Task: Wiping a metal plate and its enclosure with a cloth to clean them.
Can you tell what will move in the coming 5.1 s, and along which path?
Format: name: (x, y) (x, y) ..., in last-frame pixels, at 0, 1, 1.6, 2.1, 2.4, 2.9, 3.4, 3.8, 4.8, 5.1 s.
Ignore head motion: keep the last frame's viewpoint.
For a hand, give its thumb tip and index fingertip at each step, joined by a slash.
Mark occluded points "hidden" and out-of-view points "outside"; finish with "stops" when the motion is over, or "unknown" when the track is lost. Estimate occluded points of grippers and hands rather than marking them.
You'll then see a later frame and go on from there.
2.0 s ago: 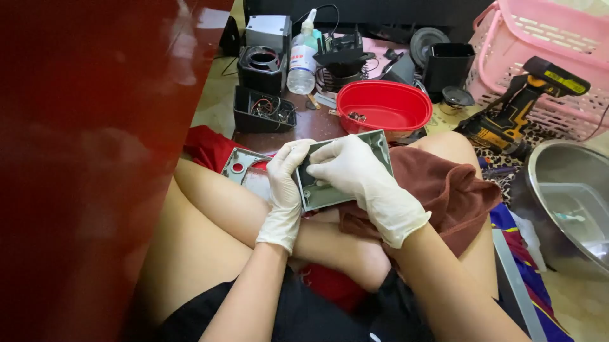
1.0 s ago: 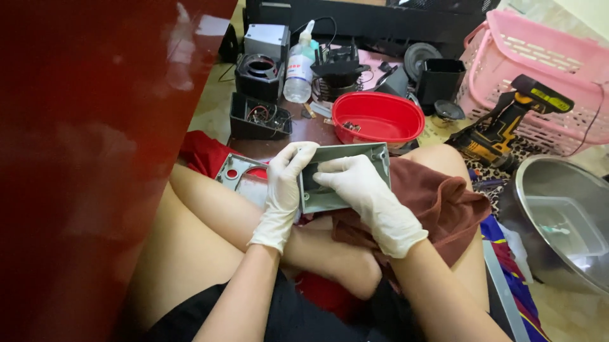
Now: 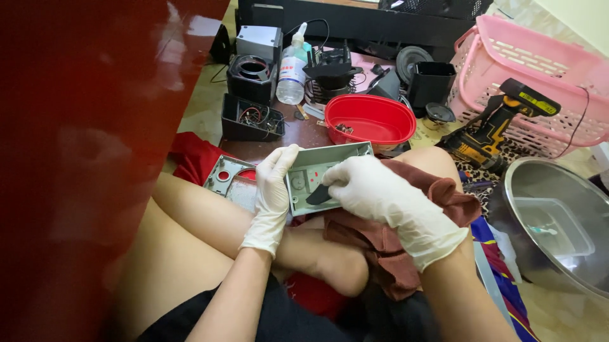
small black and beige scrubbing pad: (320, 195) (330, 199) hidden hidden hidden (317, 169) (319, 180) (320, 182) (322, 180) (318, 167)
right hand: (333, 190)/(323, 190) (334, 198)/(329, 200) (298, 206)/(314, 205) (291, 206)/(309, 212) (312, 207)/(331, 207) (329, 175)/(323, 170) (330, 184)/(325, 180) (331, 186)/(326, 183) (331, 185)/(326, 182) (328, 176)/(321, 169)

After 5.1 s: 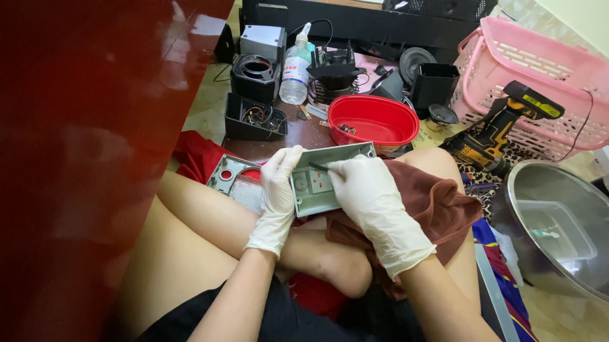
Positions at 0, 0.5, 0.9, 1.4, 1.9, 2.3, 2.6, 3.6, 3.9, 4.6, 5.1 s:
small black and beige scrubbing pad: (321, 167) (316, 171) (317, 168) (314, 173) (314, 173) (317, 185) (326, 184) (316, 177) stops
right hand: (331, 176)/(324, 169) (327, 182)/(321, 175) (327, 182)/(321, 169) (325, 188)/(318, 174) (326, 184)/(321, 172) (318, 180)/(326, 168) (332, 178)/(327, 164) (325, 187)/(314, 168) (320, 189)/(311, 166) (317, 190)/(316, 169) (317, 187)/(320, 168)

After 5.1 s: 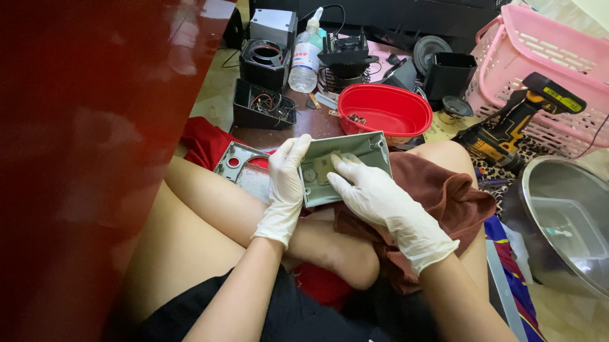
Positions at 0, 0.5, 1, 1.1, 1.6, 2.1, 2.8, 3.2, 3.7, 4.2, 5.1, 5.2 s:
grey open-sided speaker enclosure: (344, 169) (345, 170) (347, 174) (349, 174) (359, 180) (360, 174) stops
small black and beige scrubbing pad: (327, 168) (328, 169) (349, 167) (348, 170) (361, 168) (361, 163) (361, 167) (368, 170) (368, 171) (367, 166) (367, 171) (367, 172)
left hand: (310, 139)/(313, 146) (311, 139)/(314, 146) (317, 141)/(320, 149) (319, 145)/(321, 151) (351, 157)/(344, 153) (335, 149)/(334, 148) (336, 149)/(338, 148) (325, 148)/(337, 147) (328, 147)/(339, 146) (325, 147)/(337, 146) stops
right hand: (328, 177)/(330, 158) (326, 184)/(336, 163) (358, 180)/(359, 165) (356, 180)/(356, 169) (376, 173)/(372, 168) (371, 161)/(374, 156) (366, 162)/(365, 157) (371, 164)/(370, 158) (370, 163)/(368, 158) (373, 156)/(371, 150) (370, 165)/(369, 162) (376, 165)/(374, 160)

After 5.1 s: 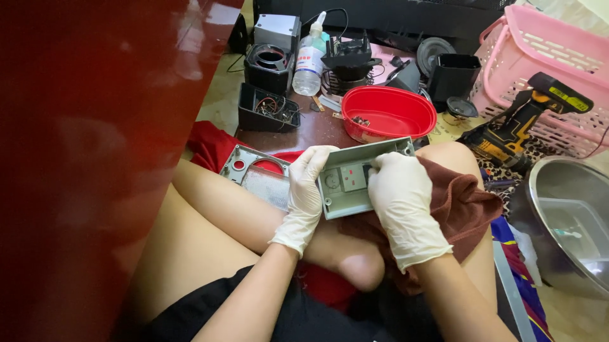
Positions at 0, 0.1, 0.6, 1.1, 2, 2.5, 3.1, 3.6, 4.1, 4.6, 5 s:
grey open-sided speaker enclosure: (367, 178) (365, 176) (379, 179) (380, 179) (377, 179) (375, 181) stops
small black and beige scrubbing pad: (369, 173) (369, 174) (395, 168) (391, 167) hidden hidden (369, 163) (366, 165) (372, 165) (370, 164) (354, 170)
left hand: (328, 150)/(339, 150) (327, 147)/(336, 149) (353, 155)/(350, 152) (354, 156)/(349, 153) (350, 153)/(347, 154) (347, 154)/(344, 156) (340, 146)/(342, 151) (338, 147)/(343, 152) stops
right hand: (372, 167)/(371, 164) (378, 167)/(376, 162) (404, 162)/(406, 150) (397, 167)/(399, 157) unknown

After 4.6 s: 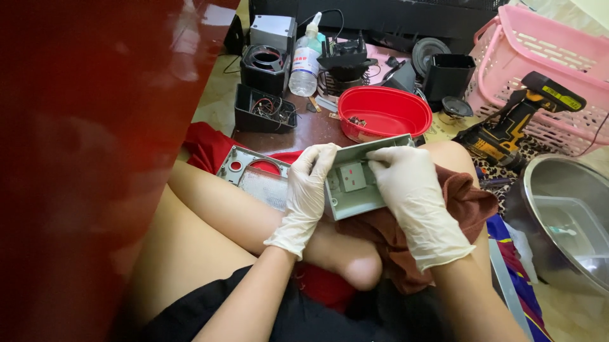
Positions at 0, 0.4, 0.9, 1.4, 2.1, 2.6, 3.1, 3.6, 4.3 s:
small black and beige scrubbing pad: (368, 163) (353, 169) (356, 169) (355, 174) (354, 182) (350, 195) (354, 195) (356, 179) (354, 181)
right hand: (373, 166)/(367, 158) (355, 174)/(349, 166) (359, 175)/(352, 168) (344, 186)/(340, 170) (365, 186)/(351, 186) (361, 201)/(346, 193) (365, 203)/(355, 196) (372, 184)/(359, 178) (365, 186)/(357, 177)

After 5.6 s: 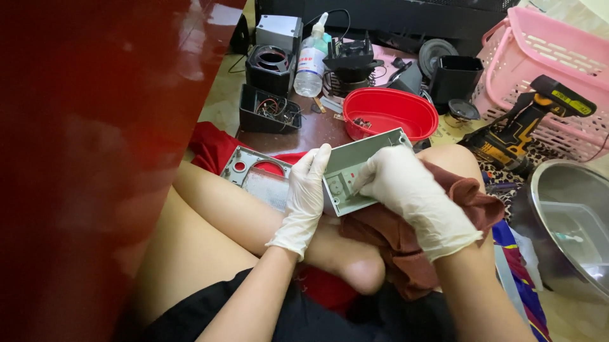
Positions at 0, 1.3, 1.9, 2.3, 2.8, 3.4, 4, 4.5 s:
small black and beige scrubbing pad: (357, 191) (370, 181) (372, 183) (370, 188) (368, 183) (369, 189) (367, 191) (370, 195)
right hand: (367, 194)/(358, 188) (380, 183)/(375, 177) (384, 183)/(376, 180) (378, 188)/(372, 184) (377, 184)/(371, 179) (377, 188)/(370, 188) (375, 192)/(367, 186) (378, 198)/(369, 189)

